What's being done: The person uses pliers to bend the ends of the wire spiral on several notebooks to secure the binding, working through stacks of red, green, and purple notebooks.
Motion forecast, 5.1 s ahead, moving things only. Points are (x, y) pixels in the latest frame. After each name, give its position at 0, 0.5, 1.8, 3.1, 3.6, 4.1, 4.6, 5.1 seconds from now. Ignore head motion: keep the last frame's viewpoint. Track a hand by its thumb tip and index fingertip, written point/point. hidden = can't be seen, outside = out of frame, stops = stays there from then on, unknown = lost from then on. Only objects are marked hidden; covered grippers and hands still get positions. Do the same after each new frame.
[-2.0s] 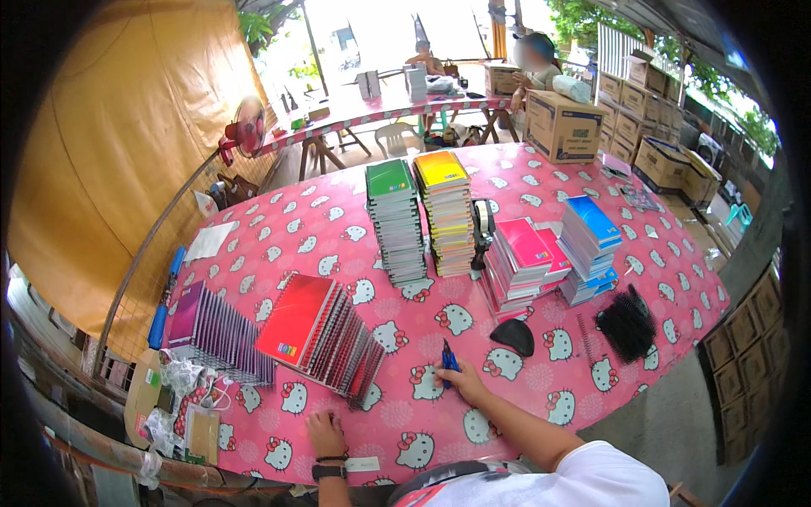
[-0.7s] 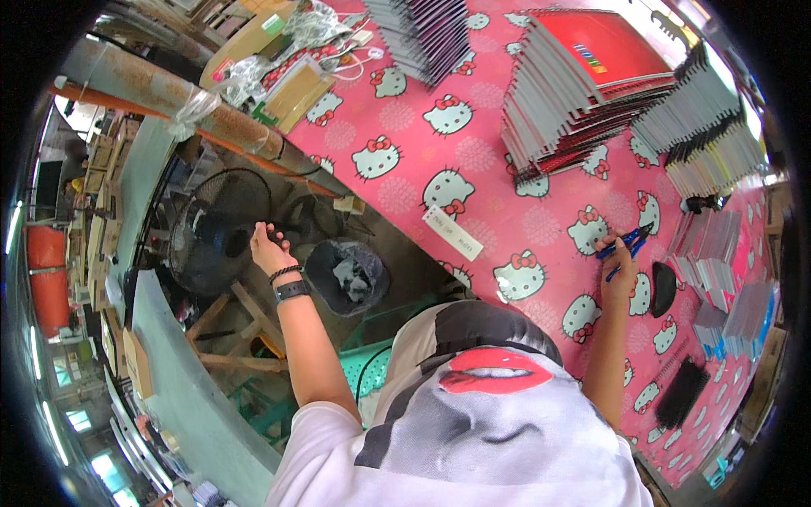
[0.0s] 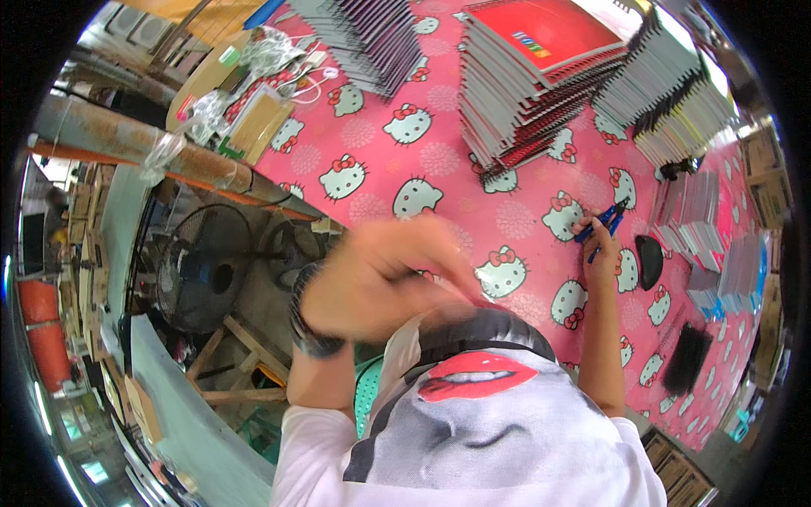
blue-handled pliers: (608, 219) (547, 212) (505, 185) (506, 190) (512, 196) (508, 189) stops
black spiral wire offcuts: (490, 179) (490, 179) (483, 169) (479, 172) (474, 214) (476, 174) stops
left hand: (463, 319)/(470, 282) (470, 202)/(492, 205) (479, 177)/(474, 164) (480, 178)/(474, 165) (474, 221)/(475, 208) (486, 178)/(480, 167) stops
right hand: (596, 222)/(592, 212) (540, 225)/(546, 210) (513, 203)/(527, 185) (512, 206)/(525, 195) (519, 215)/(531, 195) (513, 207)/(525, 189) (517, 205)/(530, 190) (510, 202)/(523, 193)

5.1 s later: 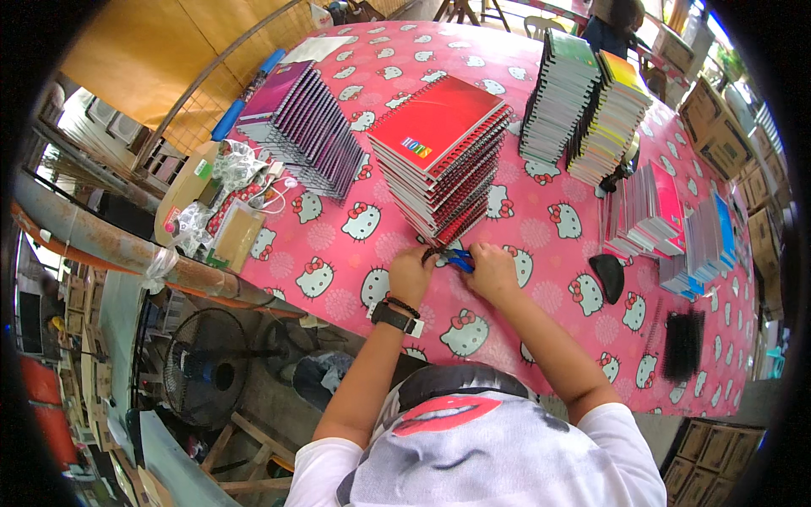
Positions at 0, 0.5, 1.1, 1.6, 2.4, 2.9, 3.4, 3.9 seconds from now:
blue-handled pliers: (457, 259) (467, 257) (469, 258) (461, 259) (464, 257) (538, 249) (529, 267) (504, 230)
left hand: (435, 255)/(429, 248) (431, 254)/(426, 249) (434, 259)/(427, 252) (438, 260)/(431, 251) (433, 259)/(428, 252) (261, 374)/(250, 377) (295, 293)/(277, 281) (470, 164)/(434, 69)
right hand: (465, 267)/(475, 256) (471, 271)/(481, 253) (481, 268)/(486, 253) (476, 266)/(478, 254) (482, 264)/(486, 257) (528, 262)/(529, 258) (521, 279)/(519, 259) (494, 263)/(500, 203)

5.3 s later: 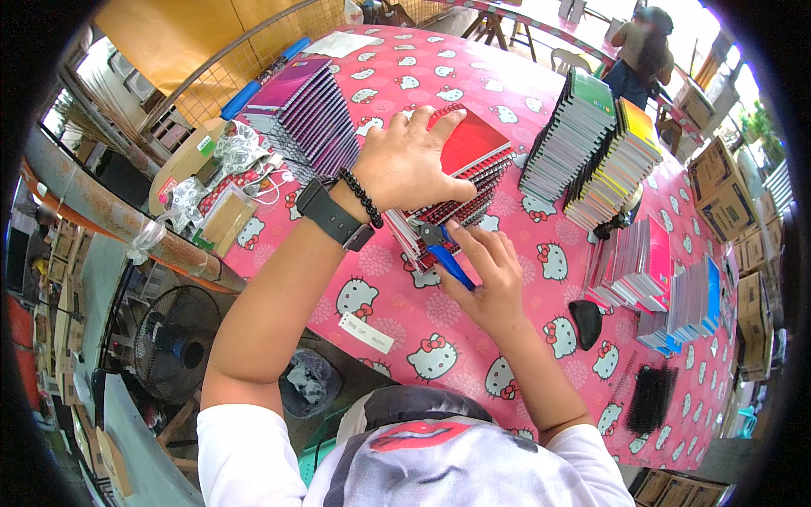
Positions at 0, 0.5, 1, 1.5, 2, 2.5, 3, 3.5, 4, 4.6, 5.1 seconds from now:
blue-handled pliers: (441, 247) (455, 251) (453, 250) (441, 258) (454, 269) (450, 299) (455, 313) (446, 318) (449, 317) (443, 259) (442, 265)
left hand: (462, 188)/(453, 107) (462, 187)/(453, 107) (456, 189)/(450, 108) (451, 193)/(450, 109) (474, 184)/(476, 94) (474, 182)/(485, 138) (475, 182)/(488, 142) (473, 188)/(488, 146) (491, 194)/(499, 146) (475, 182)/(494, 142) (473, 181)/(494, 144)
right hand: (445, 270)/(459, 221) (453, 275)/(466, 227) (451, 281)/(462, 233) (443, 280)/(451, 235) (442, 289)/(448, 243) (442, 323)/(445, 284) (444, 335)/(451, 298) (440, 343)/(444, 308) (443, 343)/(450, 305) (446, 281)/(451, 241) (442, 288)/(450, 247)

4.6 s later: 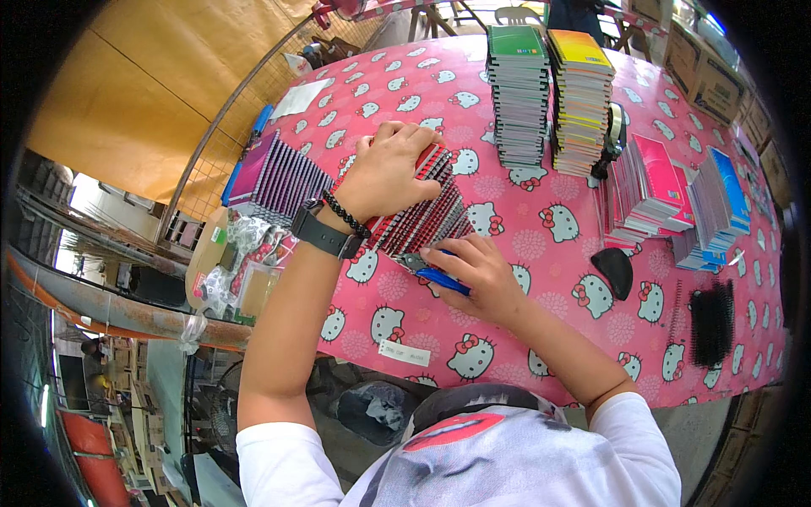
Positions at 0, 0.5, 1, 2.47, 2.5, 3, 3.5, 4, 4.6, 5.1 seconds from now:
blue-handled pliers: (430, 269) (430, 274) (434, 271) (434, 277) (434, 276) (438, 279) (443, 279) (444, 281) (442, 281) (513, 283)
left hand: (431, 187)/(435, 142) (429, 187)/(435, 143) (428, 179)/(407, 103) unknown
right hand: (443, 286)/(427, 251) (441, 294)/(428, 256) (440, 297)/(430, 259) (443, 294)/(429, 264) (443, 293)/(429, 263) (445, 298)/(430, 263) (447, 296)/(434, 266) (447, 302)/(434, 270) (443, 295)/(432, 277) (519, 272)/(502, 274)

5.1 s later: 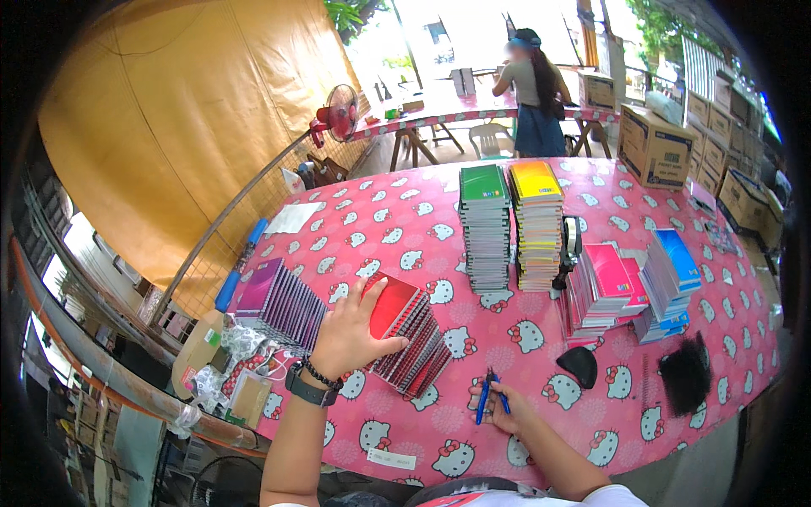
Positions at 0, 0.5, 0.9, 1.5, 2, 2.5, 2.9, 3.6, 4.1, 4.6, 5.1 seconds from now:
blue-handled pliers: (489, 392) (486, 399) (486, 399) (488, 401) (488, 401) (491, 400) (490, 400) (484, 402) (479, 405) stops
left hand: (403, 343)/(380, 279) (400, 340)/(376, 273) (412, 336)/(384, 274) (418, 332)/(387, 273) (422, 330)/(390, 274) (423, 327)/(393, 275) (430, 316)/(394, 273) (413, 314)/(383, 275) (405, 319)/(381, 278) (395, 319)/(396, 282) (400, 327)/(410, 290)
right hand: (493, 382)/(478, 386) (499, 395)/(473, 391) (502, 389)/(473, 394) (502, 387)/(474, 397) (502, 385)/(474, 397) (505, 385)/(477, 395) (505, 384)/(478, 396) (494, 392)/(467, 399) (483, 394)/(460, 400) stops

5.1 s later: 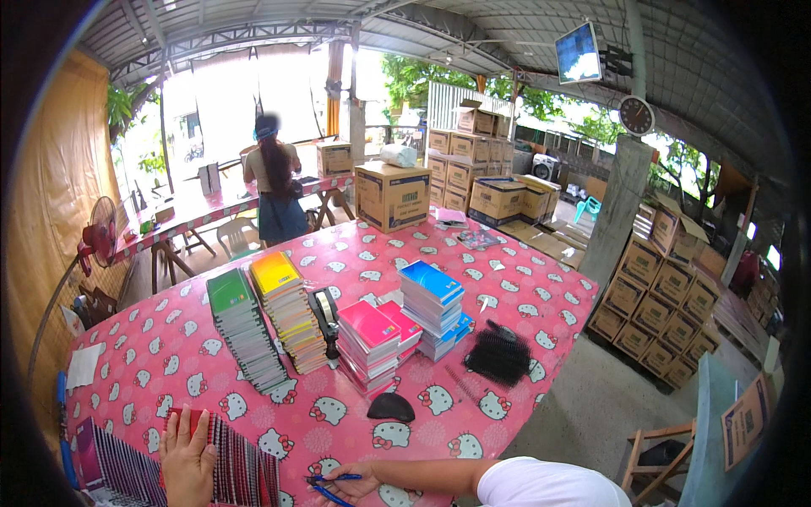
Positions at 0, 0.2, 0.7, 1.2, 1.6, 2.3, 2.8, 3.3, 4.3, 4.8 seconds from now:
blue-handled pliers: (328, 485) (329, 485) (327, 485) (332, 487) (331, 484) (334, 484) (334, 490) (302, 499) (282, 505) (282, 504)
left hand: (213, 454)/(204, 417) (224, 461)/(202, 416) (207, 445)/(192, 410) (216, 449)/(224, 434) (218, 442)/(172, 406) (234, 432)/(184, 390) (228, 430)/(188, 391) (220, 428)/(180, 388) stops
right hand: (324, 476)/(310, 490) (325, 476)/(310, 490) (323, 477)/(309, 491) (329, 475)/(315, 490) (334, 475)/(315, 491) (337, 469)/(322, 491) (330, 478)/(324, 494) outside/(294, 491) outside/(281, 500) outside/(275, 491)

